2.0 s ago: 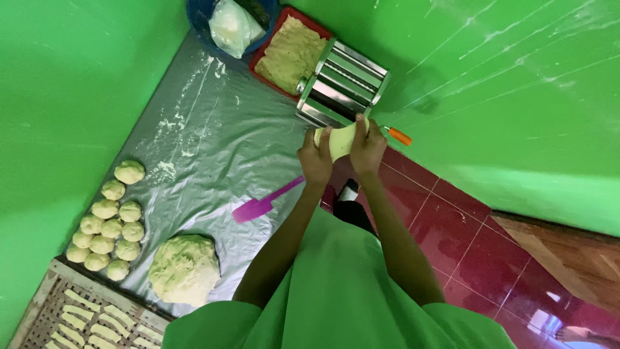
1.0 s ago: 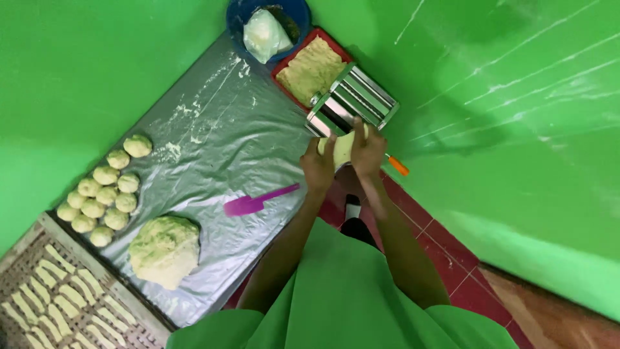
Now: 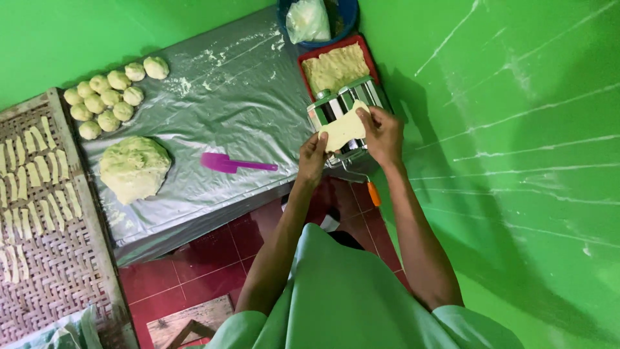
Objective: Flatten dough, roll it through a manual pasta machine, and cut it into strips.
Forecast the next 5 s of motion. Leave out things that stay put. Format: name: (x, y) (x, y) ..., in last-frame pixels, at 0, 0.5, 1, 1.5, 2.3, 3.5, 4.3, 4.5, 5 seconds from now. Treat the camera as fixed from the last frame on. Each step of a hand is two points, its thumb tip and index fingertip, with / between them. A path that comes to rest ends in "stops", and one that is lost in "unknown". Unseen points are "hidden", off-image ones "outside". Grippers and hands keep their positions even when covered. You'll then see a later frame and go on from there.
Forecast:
flattened dough sheet: (344, 129) (350, 132) (352, 132) (343, 125) (350, 114) (343, 116) (353, 119) (351, 120) (351, 126)
left hand: (325, 133)/(331, 132) (323, 127)/(332, 140) (334, 138)/(335, 139) (329, 126)/(333, 127) (318, 127)/(320, 130) (343, 128)/(330, 93) (345, 124)/(335, 123) (345, 125)/(341, 126) (345, 127)/(335, 128)
right hand: (360, 111)/(360, 117) (375, 104)/(371, 110) (373, 105)/(370, 108) (352, 111)/(358, 101) (350, 102)/(352, 92) (344, 113)/(347, 98) (348, 121)/(356, 99) (351, 129)/(344, 118) (353, 130)/(338, 110)

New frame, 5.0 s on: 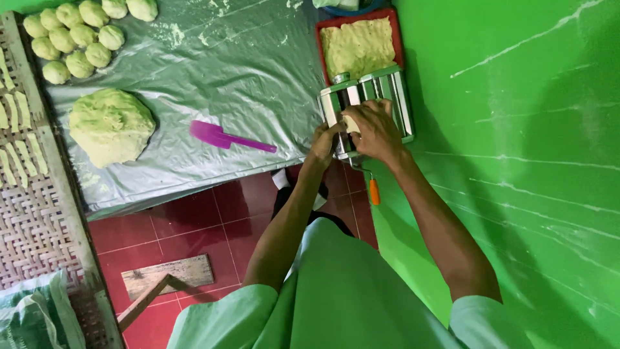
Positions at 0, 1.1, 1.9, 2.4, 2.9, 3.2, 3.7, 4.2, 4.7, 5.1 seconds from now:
pasta machine crank with orange grip: (374, 191) (374, 191) (374, 191) (374, 191) (374, 191) (374, 191) (370, 190) (338, 199) (350, 210) (385, 207)
left hand: (345, 126)/(333, 122) (346, 118)/(335, 115) (342, 119)/(337, 122) (341, 111)/(336, 121) (330, 124)/(318, 97) (325, 119)/(317, 119) (330, 115)/(338, 120) (324, 113)/(336, 116) (309, 111)/(330, 117) (320, 122)/(335, 114)
right hand: (355, 133)/(342, 111) (345, 120)/(358, 102) (340, 127)/(353, 111) (337, 122)/(348, 115) (344, 121)/(353, 114) (357, 114)/(367, 101) (361, 193)/(382, 183) (329, 199)/(332, 206) (345, 215)/(344, 227) (375, 212)/(379, 223)

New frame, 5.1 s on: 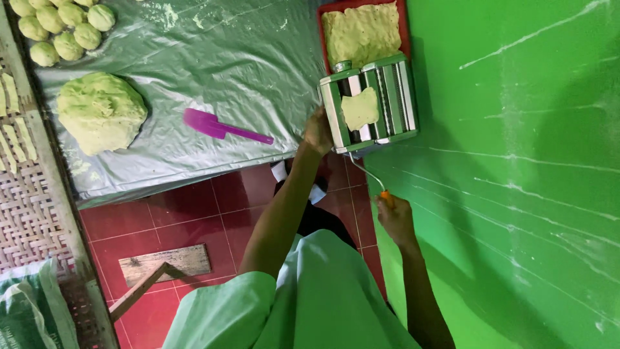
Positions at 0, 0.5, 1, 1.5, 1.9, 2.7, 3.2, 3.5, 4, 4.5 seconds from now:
flattened dough sheet: (359, 109) (359, 109) (359, 109) (359, 109) (359, 109) (342, 102) (341, 105) (324, 113) (322, 117) (320, 117)
pasta machine crank with orange grip: (387, 199) (381, 181) (335, 188) (326, 203) (378, 194) (341, 178) (321, 206) (365, 200) (396, 179) (343, 184)
left hand: (323, 108)/(338, 100) (329, 107)/(343, 109) (326, 100)/(338, 106) (321, 96)/(339, 104) (328, 103)/(337, 102) (317, 108)/(314, 115) (309, 107)/(316, 108) (310, 105)/(316, 108) (309, 106)/(314, 112) (306, 108)/(310, 113)
right hand: (376, 203)/(380, 215) (371, 181)/(374, 191) (328, 182)/(333, 192) (319, 203)/(323, 214) (369, 190)/(372, 204) (336, 176)/(336, 190) (316, 198)/(317, 213) (360, 195)/(362, 210) (392, 173)/(394, 186) (339, 180)/(339, 193)

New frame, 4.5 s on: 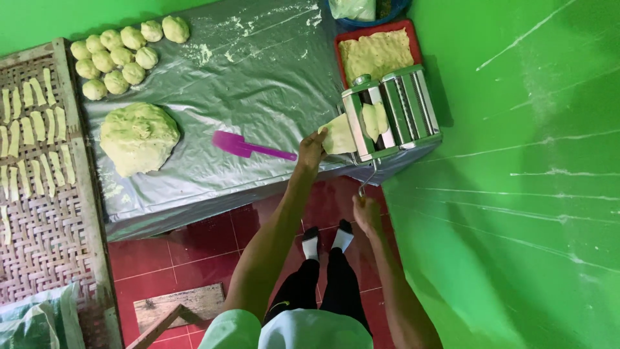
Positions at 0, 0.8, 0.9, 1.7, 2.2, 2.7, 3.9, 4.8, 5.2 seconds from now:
flattened dough sheet: (340, 134) (341, 132) (340, 134) (334, 132) (331, 130) (329, 132) stops
pasta machine crank with orange grip: (362, 200) (427, 190) (427, 184) (359, 198) (426, 188) (377, 189) (411, 184) (385, 201) (429, 188)
left hand: (324, 128)/(328, 134) (321, 130)/(321, 131) (320, 132)/(320, 132) (315, 129)/(316, 129) (306, 124)/(309, 126) (297, 122)/(307, 129) (295, 122)/(301, 126) (291, 126)/(296, 128) (291, 126)/(296, 130)
right hand: (357, 198)/(357, 211) (417, 189)/(421, 200) (420, 183)/(424, 195) (349, 197)/(353, 212) (416, 184)/(418, 199) (372, 187)/(371, 199) (404, 180)/(406, 193) (375, 200)/(379, 214) (418, 185)/(424, 202)

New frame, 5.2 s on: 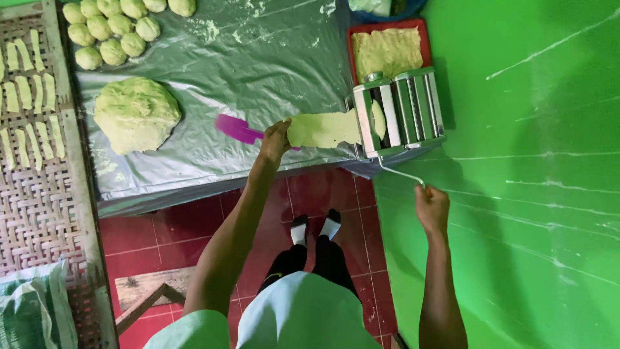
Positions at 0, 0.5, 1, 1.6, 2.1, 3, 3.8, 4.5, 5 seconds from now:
flattened dough sheet: (326, 129) (328, 128) (327, 127) (320, 135) (311, 132) (302, 141) (299, 141) (303, 140) (305, 139)
pasta machine crank with orange grip: (426, 192) (382, 187) (357, 200) (407, 201) (423, 188) (369, 204) (397, 192) (357, 210) (438, 196)
left hand: (291, 118)/(295, 123) (289, 116)/(293, 121) (290, 117)/(295, 122) (280, 116)/(285, 118) (257, 115)/(264, 119) (240, 130)/(246, 135) (240, 134)/(244, 137) (244, 130)/(249, 131) (244, 131)/(249, 132)
right hand: (415, 188)/(420, 205) (379, 183)/(377, 198) (352, 196)/(355, 210) (397, 200)/(400, 215) (419, 186)/(417, 198) (360, 202)/(363, 211) (392, 187)/(391, 200) (349, 208)/(351, 223) (427, 194)/(430, 211)

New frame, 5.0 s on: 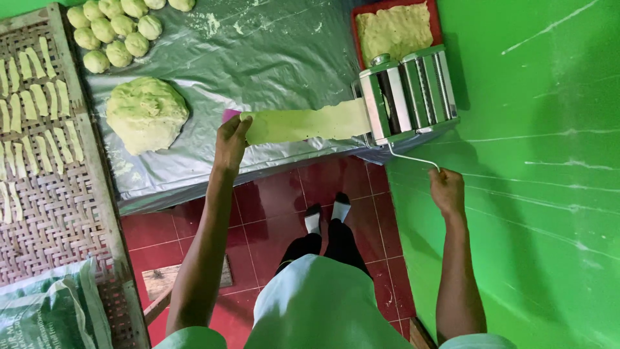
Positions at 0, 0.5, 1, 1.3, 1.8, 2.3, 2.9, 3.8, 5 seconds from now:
flattened dough sheet: (307, 123) (308, 117) (303, 115) (299, 114) (298, 112) (301, 106) (299, 112) (251, 54) (250, 56)
pasta machine crank with orange grip: (441, 174) (427, 170) (376, 178) (359, 189) (443, 184) (446, 194) stops
left hand: (247, 118)/(252, 118) (249, 116)/(253, 118) (240, 114)/(243, 118) (239, 112)/(242, 114) (237, 110)/(240, 111) (237, 109)/(241, 112) (241, 116)/(244, 117) (184, 61)/(188, 65) (207, 74)/(209, 70)
right hand: (430, 172)/(433, 189) (419, 159)/(432, 161) (367, 168)/(380, 175) (348, 176)/(355, 186) (425, 168)/(434, 169) (342, 117)/(349, 106) (355, 99)/(354, 106) (322, 49)/(323, 35) (317, 35)/(322, 32)

